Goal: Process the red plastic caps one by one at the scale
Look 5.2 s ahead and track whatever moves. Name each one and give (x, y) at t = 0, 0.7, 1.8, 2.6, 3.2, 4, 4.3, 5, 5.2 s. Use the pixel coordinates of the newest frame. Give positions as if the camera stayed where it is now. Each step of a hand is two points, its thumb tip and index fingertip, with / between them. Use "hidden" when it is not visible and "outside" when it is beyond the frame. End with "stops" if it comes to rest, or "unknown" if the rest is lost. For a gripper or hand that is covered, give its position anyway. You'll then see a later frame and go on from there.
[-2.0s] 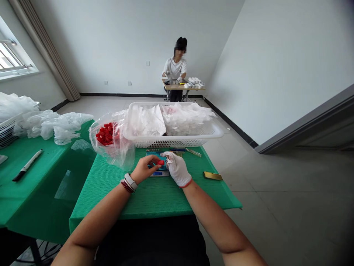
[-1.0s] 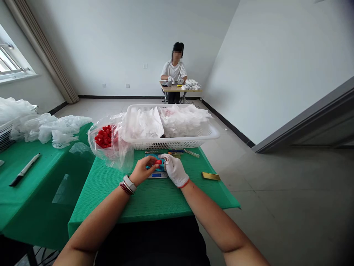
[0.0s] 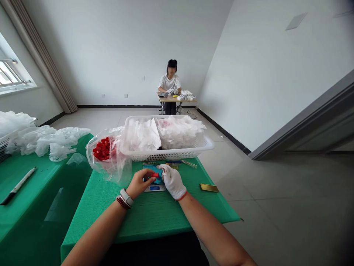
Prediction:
small metal trimming blade: (163, 172) (163, 173) (162, 172) (163, 172) (162, 173) (165, 172) (165, 171) (168, 164) (169, 164)
right hand: (165, 167)/(158, 167) (165, 168)/(159, 167) (164, 168)/(157, 168) (165, 168)/(158, 167) (164, 169)/(158, 167) (168, 166)/(159, 168) (168, 165)/(159, 166) (166, 165)/(164, 159) (167, 164)/(165, 160)

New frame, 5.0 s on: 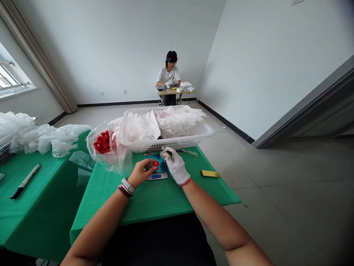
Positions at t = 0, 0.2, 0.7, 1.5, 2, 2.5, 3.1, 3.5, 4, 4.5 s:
small metal trimming blade: (168, 154) (169, 153) (171, 159) (170, 159) (170, 159) (166, 162) (164, 161) stops
right hand: (166, 154)/(164, 149) (167, 154)/(165, 150) (177, 150)/(170, 161) (173, 150)/(168, 162) (173, 151)/(168, 163) (167, 155)/(163, 164) (166, 155)/(161, 162) (167, 155)/(160, 160) stops

